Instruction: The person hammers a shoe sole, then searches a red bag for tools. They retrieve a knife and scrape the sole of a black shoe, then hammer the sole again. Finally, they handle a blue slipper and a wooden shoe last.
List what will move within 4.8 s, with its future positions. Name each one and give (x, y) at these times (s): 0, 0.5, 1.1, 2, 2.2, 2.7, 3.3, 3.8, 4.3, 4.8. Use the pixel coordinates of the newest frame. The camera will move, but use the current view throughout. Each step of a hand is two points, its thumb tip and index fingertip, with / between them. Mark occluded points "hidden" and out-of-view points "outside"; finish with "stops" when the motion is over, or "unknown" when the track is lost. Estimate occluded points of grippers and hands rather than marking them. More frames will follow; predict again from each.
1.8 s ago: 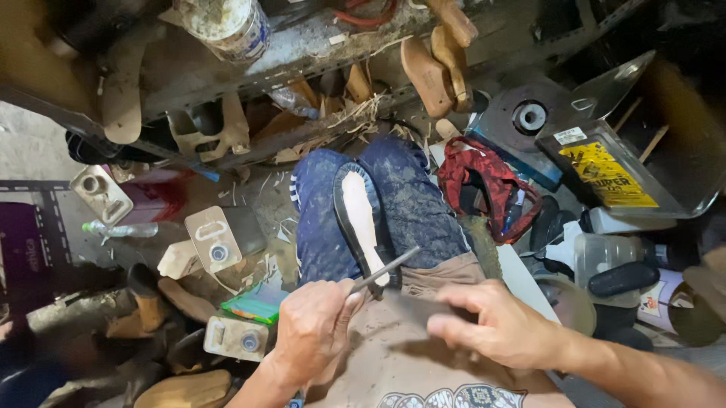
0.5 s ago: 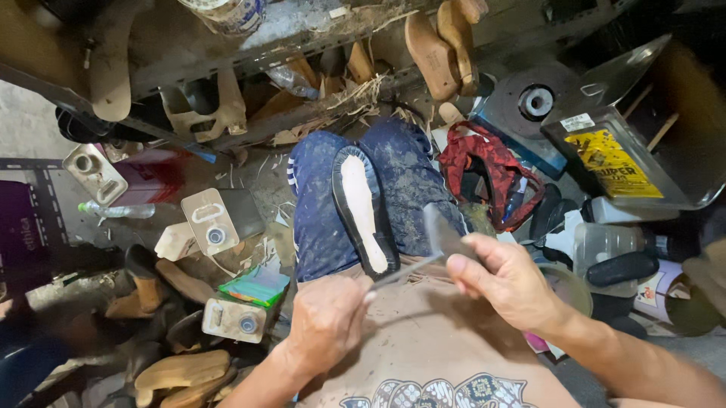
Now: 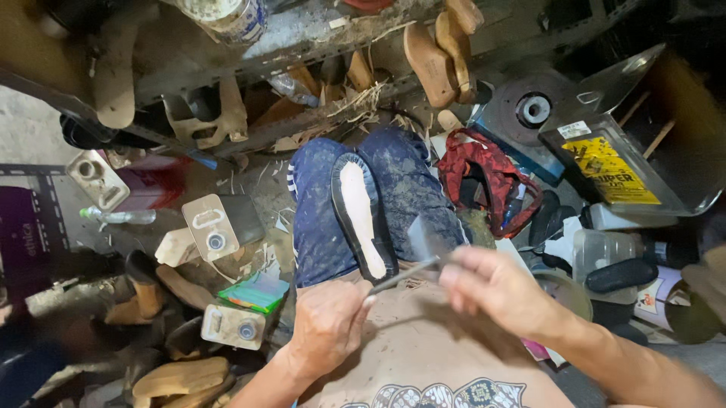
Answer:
black shoe with white insole: (363, 220) (363, 220) (366, 217) (369, 204) (370, 203) (369, 201) (370, 203) (366, 206) (369, 210) (363, 208)
wide-bladed shoemaker's knife: (434, 249) (465, 216) (463, 205) (405, 212) (403, 210) (402, 204) (396, 176) (398, 185) (393, 168) (403, 178)
thin metal sharpening file: (397, 279) (321, 76) (284, 2) hidden hidden hidden hidden hidden hidden hidden
left hand: (370, 300)/(364, 304) (311, 103)/(314, 122) (370, 193)/(352, 157) (332, 174)/(376, 158) (330, 175)/(377, 159) (329, 173)/(377, 167) (333, 180)/(382, 165) (333, 181)/(381, 168) (341, 180)/(383, 169) (326, 175)/(382, 174)
right hand: (444, 278)/(440, 285) (464, 228)/(465, 236) (462, 211)/(457, 206) (408, 218)/(404, 228) (410, 215)/(406, 229) (404, 209)/(410, 227) (398, 179)/(404, 195) (402, 190)/(411, 197) (401, 171)/(409, 174) (410, 182)/(415, 176)

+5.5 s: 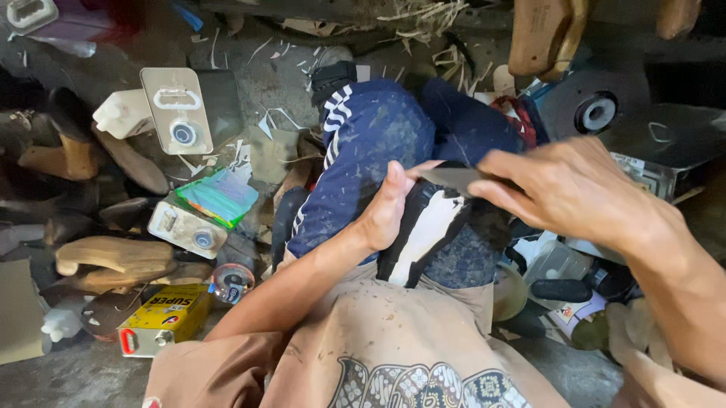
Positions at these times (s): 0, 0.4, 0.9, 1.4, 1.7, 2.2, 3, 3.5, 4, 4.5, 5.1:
black shoe with white insole: (423, 230) (423, 230) (423, 225) (427, 241) (426, 235) (385, 232) (379, 229) (375, 225) (425, 220) (417, 223) (416, 219)
wide-bladed shoemaker's knife: (465, 179) (451, 178) (514, 245) (510, 220) (513, 213) (394, 274) (363, 250) (391, 237) (603, 239) (468, 214) (456, 209)
left hand: (393, 166)/(460, 172) (383, 164)/(448, 168) (379, 157)/(462, 165) (428, 175)/(467, 163) (411, 163)/(455, 150) (315, 200)/(375, 173) (309, 204)/(364, 173) (311, 197)/(368, 167) (402, 230)/(414, 193) (428, 273)/(417, 239) (425, 270)/(412, 237)
right hand: (480, 188)/(503, 181) (464, 187)/(486, 177) (516, 261)/(516, 249) (508, 235)/(500, 227) (508, 234)/(503, 216) (394, 299)/(394, 261) (375, 280)/(372, 245) (401, 262)/(402, 230) (586, 248)/(584, 238) (468, 224)/(459, 226) (458, 221)/(451, 238)

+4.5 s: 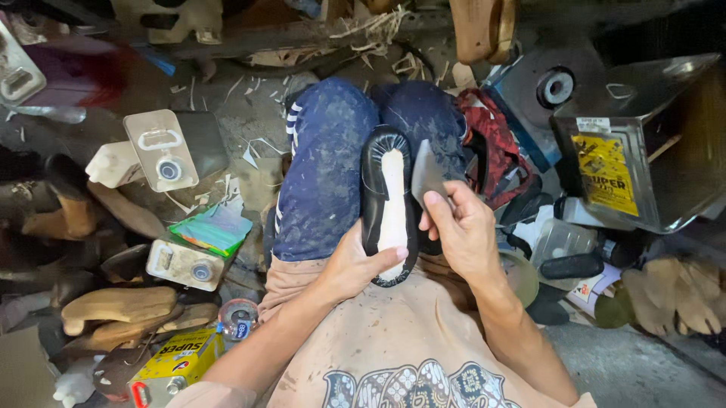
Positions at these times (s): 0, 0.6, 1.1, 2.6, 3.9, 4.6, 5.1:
wide-bladed shoemaker's knife: (430, 184) (417, 181) (416, 136) (411, 144) (395, 148) (401, 152) (387, 156)
left hand: (409, 251)/(395, 224) (405, 249)/(390, 223) (405, 247)/(392, 217) (409, 243)/(391, 219) (396, 251)/(387, 214) (394, 254)/(383, 210) (395, 254)/(388, 214)
right hand: (432, 193)/(425, 197) (421, 191)/(419, 209) (418, 147)/(420, 166) (421, 152)/(430, 150) (405, 156)/(423, 143) (411, 155)/(428, 140) (397, 158)/(414, 137)

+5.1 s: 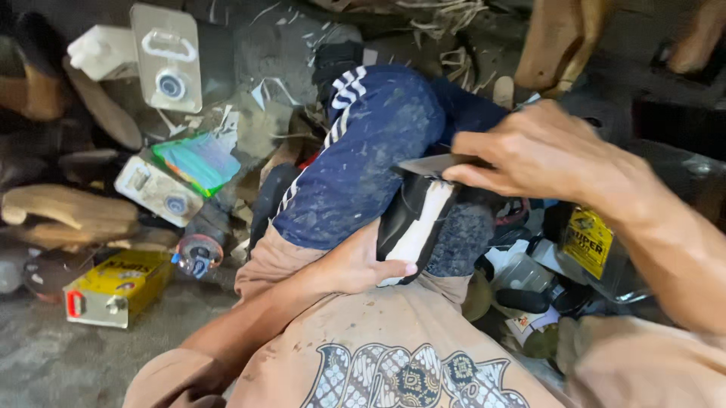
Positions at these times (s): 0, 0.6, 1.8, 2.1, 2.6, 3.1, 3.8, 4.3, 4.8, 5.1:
black shoe with white insole: (417, 222) (417, 220) (422, 227) (424, 220) (438, 216) (411, 211) (413, 189) stops
wide-bladed shoemaker's knife: (442, 165) (484, 189) (453, 192) (495, 197) (511, 155) hidden hidden hidden hidden hidden
cobbler's hammer with wooden handle: (700, 35) (700, 35) (700, 35) (700, 35) (700, 35) (700, 35) outside (654, 341) (541, 235) (551, 236)
left hand: (414, 266)/(414, 220) (414, 266)/(411, 213) (430, 187)/(433, 183) (412, 187)/(414, 155) (434, 194)/(432, 201) (442, 227)/(395, 146) (429, 213)/(445, 147) (433, 214)/(450, 146) (431, 215)/(448, 150) (429, 217)/(450, 153)
right hand: (454, 172)/(479, 157) (495, 197)/(515, 187) (456, 206)/(475, 207) (501, 215)/(515, 205) (509, 173)/(526, 162) outside outside (503, 239)/(502, 246) (528, 233)/(516, 228) (541, 233)/(534, 223)

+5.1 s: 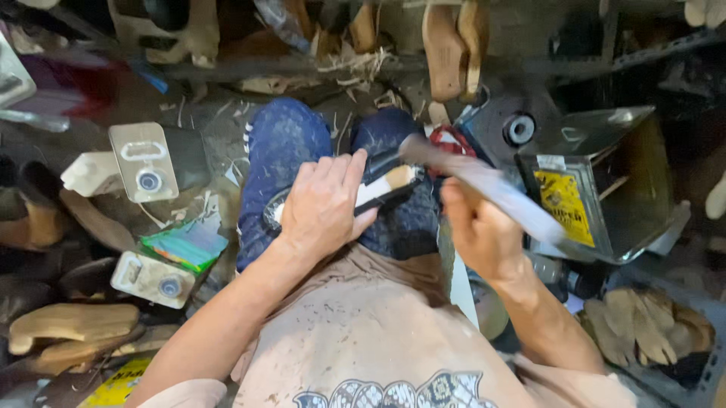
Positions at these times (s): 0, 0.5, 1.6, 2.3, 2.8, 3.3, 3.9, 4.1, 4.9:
black shoe with white insole: (347, 193) (347, 194) (346, 190) (345, 189) (354, 200) (356, 202) (346, 205) (361, 222) (355, 217)
cobbler's hammer with wooden handle: (476, 195) (459, 200) (469, 194) (504, 228) (545, 176) (494, 150) (493, 220) (491, 220) (422, 183)
left hand: (374, 214)/(363, 151) (375, 215)/(364, 153) (379, 208)/(363, 152) (378, 210)/(362, 151) (386, 216)/(372, 161) (378, 223)/(371, 162) (340, 185)/(316, 118) (379, 201)/(352, 143) (382, 189)/(385, 144)
right hand: (449, 184)/(448, 183) (434, 194)/(445, 222) (443, 188)/(450, 203) (487, 207)/(459, 240) (520, 183)/(504, 195) (474, 168)/(498, 194) (472, 223)/(467, 228) (469, 224)/(463, 217) (390, 177)/(403, 180)

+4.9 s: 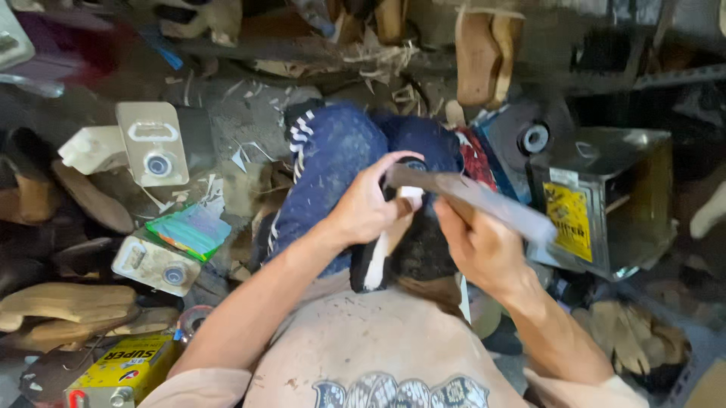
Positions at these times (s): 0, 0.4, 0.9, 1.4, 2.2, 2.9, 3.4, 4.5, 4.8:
cobbler's hammer with wooden handle: (463, 205) (522, 227) (466, 196) (447, 205) (473, 211) (521, 210) (476, 250) (512, 266) (523, 249)
left hand: (415, 202)/(420, 155) (412, 201)/(417, 151) (413, 199)/(416, 150) (412, 199)/(418, 152) (414, 203)/(421, 154) (416, 203)/(422, 152) (414, 222)/(421, 164) (448, 244)/(439, 212) (452, 243)/(443, 212)
right hand: (433, 197)/(443, 200) (437, 211)/(450, 220) (426, 197)/(443, 221) (423, 201)/(432, 195) (465, 229)/(460, 217) (455, 193)/(462, 212) (443, 241)/(452, 252) (507, 264)/(511, 256) (506, 254)/(516, 268)

